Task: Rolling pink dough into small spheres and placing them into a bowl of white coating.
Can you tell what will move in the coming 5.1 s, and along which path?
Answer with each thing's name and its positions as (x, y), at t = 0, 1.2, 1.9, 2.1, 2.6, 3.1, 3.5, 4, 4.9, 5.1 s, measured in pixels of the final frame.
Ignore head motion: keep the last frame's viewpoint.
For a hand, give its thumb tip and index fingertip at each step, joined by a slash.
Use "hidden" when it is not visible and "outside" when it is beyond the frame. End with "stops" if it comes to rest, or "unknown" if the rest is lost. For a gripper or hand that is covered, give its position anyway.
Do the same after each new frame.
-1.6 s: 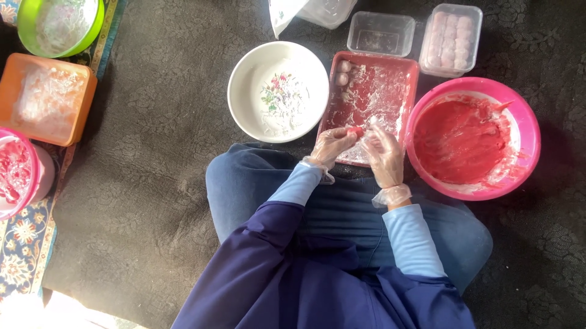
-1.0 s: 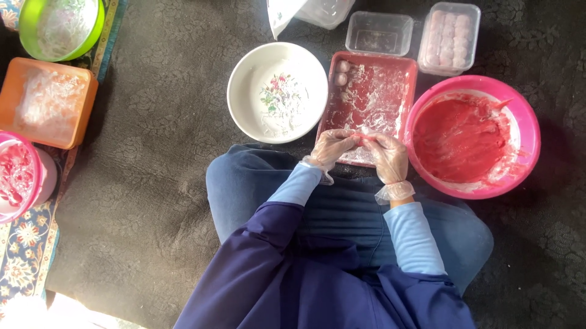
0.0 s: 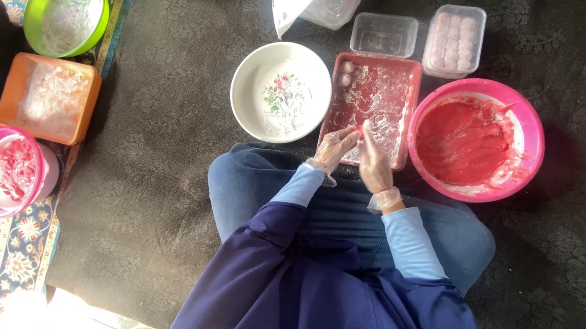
left hand: (359, 131)/(356, 126) (353, 131)/(351, 133) (361, 131)/(356, 127) (364, 132)/(362, 127) (363, 136)/(362, 132) (356, 134)/(352, 133) (357, 132)/(353, 128) (364, 134)/(361, 126) (337, 125)/(358, 125) (324, 129)/(367, 122)
right hand: (362, 146)/(364, 126) (370, 138)/(373, 131) (363, 147)/(363, 124) (359, 153)/(362, 122) (350, 149)/(354, 133) (365, 140)/(367, 135) (372, 140)/(376, 133) (367, 157)/(374, 125) (338, 152)/(346, 123) (354, 139)/(364, 108)

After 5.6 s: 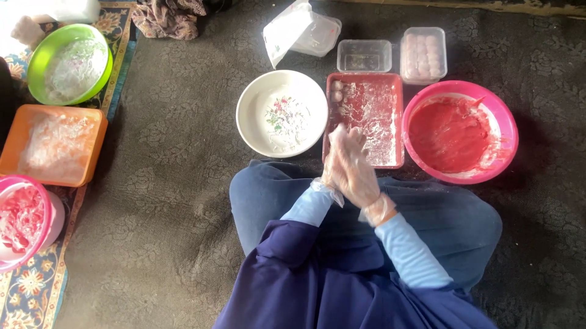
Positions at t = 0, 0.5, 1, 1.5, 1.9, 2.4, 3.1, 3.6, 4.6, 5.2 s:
pink dough ball: hidden hidden (338, 161) (344, 149) hidden hidden hidden (345, 154) (348, 152) (302, 126)
left hand: (328, 129)/(357, 126) (304, 135)/(338, 126) (298, 136)/(334, 124) (300, 145)/(333, 128) (310, 137)/(342, 125) (308, 139)/(335, 122) (307, 136)/(339, 122) (300, 137)/(339, 124) (327, 130)/(332, 118) (259, 92)/(268, 96)
right hand: (332, 162)/(338, 130) (319, 187)/(324, 151) (328, 180)/(338, 143) (335, 154)/(344, 119) (316, 175)/(322, 137) (322, 187)/(333, 146) (321, 192)/(330, 149) (339, 173)/(349, 136) (343, 142)/(343, 136) (303, 122)/(302, 120)

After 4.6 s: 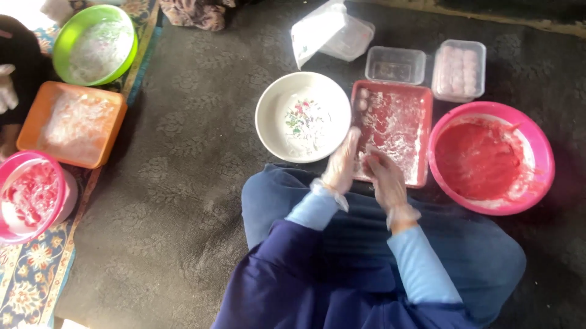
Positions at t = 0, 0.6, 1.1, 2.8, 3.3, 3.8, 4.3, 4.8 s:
pink dough ball: (369, 164) (323, 130) (317, 126) (313, 126) (315, 128) (318, 131) hidden hidden
left hand: (353, 143)/(359, 130) (285, 95)/(293, 99) (313, 127)/(305, 128) (299, 120)/(300, 120) (314, 126)/(313, 119) (307, 131)/(304, 134) (296, 119)/(299, 128) (296, 117)/(300, 123)
right hand: (368, 156)/(368, 149) (325, 127)/(324, 125) (364, 123)/(365, 117) (377, 145)/(377, 136) (376, 147)/(376, 137) (363, 153)/(363, 143) (314, 133)/(313, 134) (317, 136)/(316, 135)

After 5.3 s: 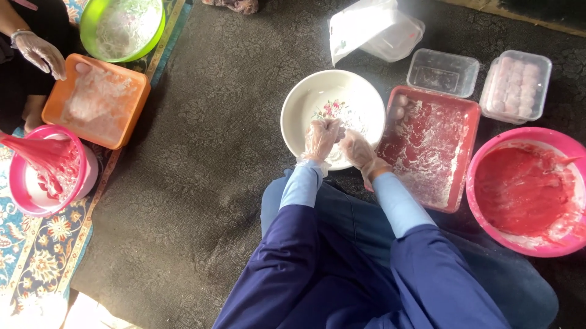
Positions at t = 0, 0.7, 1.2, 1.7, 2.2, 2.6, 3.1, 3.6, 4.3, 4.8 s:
pink dough ball: hidden hidden hidden hidden hidden hidden hidden (390, 114) (400, 122) (395, 122)
right hand: (340, 140)/(340, 141) (353, 151)/(353, 144) (343, 144)/(350, 126) (349, 142)/(345, 127) (363, 149)/(365, 145) (351, 143)/(353, 145) (353, 141)/(356, 144) (380, 123)/(385, 120) (397, 120)/(399, 113) (393, 124)/(394, 118)

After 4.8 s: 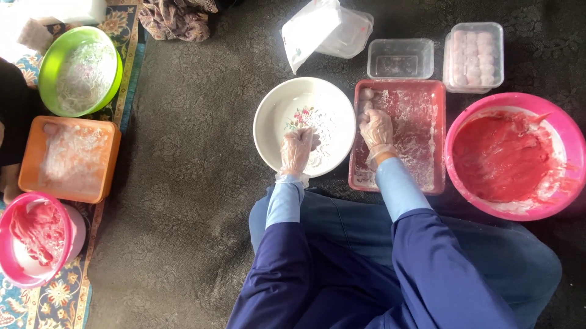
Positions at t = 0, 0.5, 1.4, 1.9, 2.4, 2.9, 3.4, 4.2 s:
left hand: (310, 131)/(316, 134) (316, 130)/(319, 136) (305, 138)/(312, 143) (416, 149)/(407, 146) (432, 153)/(426, 157) stops
right hand: (364, 120)/(364, 114) (398, 113)/(399, 109) (541, 170)/(541, 161) (458, 150)/(453, 156) (440, 152)/(440, 152) (448, 157)/(444, 144) (439, 148)/(436, 145) (437, 152)/(434, 145)

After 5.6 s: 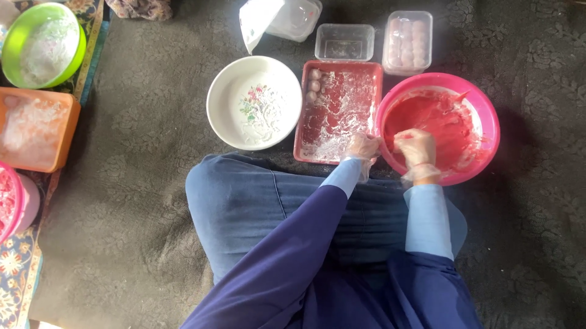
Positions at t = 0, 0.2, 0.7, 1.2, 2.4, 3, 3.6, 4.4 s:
pink dough piece: (403, 137) (413, 139) (351, 140) (325, 154) (336, 149) (336, 144) (332, 151) (328, 153)
left hand: (380, 136)/(380, 139) (384, 138)/(383, 143) (346, 144)/(348, 142) (325, 160)/(327, 149) (325, 147)/(321, 142) (326, 146)/(327, 139) (331, 147)/(333, 143) (332, 150)/(330, 145)
right hand: (394, 140)/(396, 136) (410, 130)/(415, 128) (356, 148)/(355, 134) (322, 163)/(329, 141) (344, 150)/(345, 143) (342, 147)/(342, 133) (326, 159)/(323, 143) (325, 162)/(325, 148)

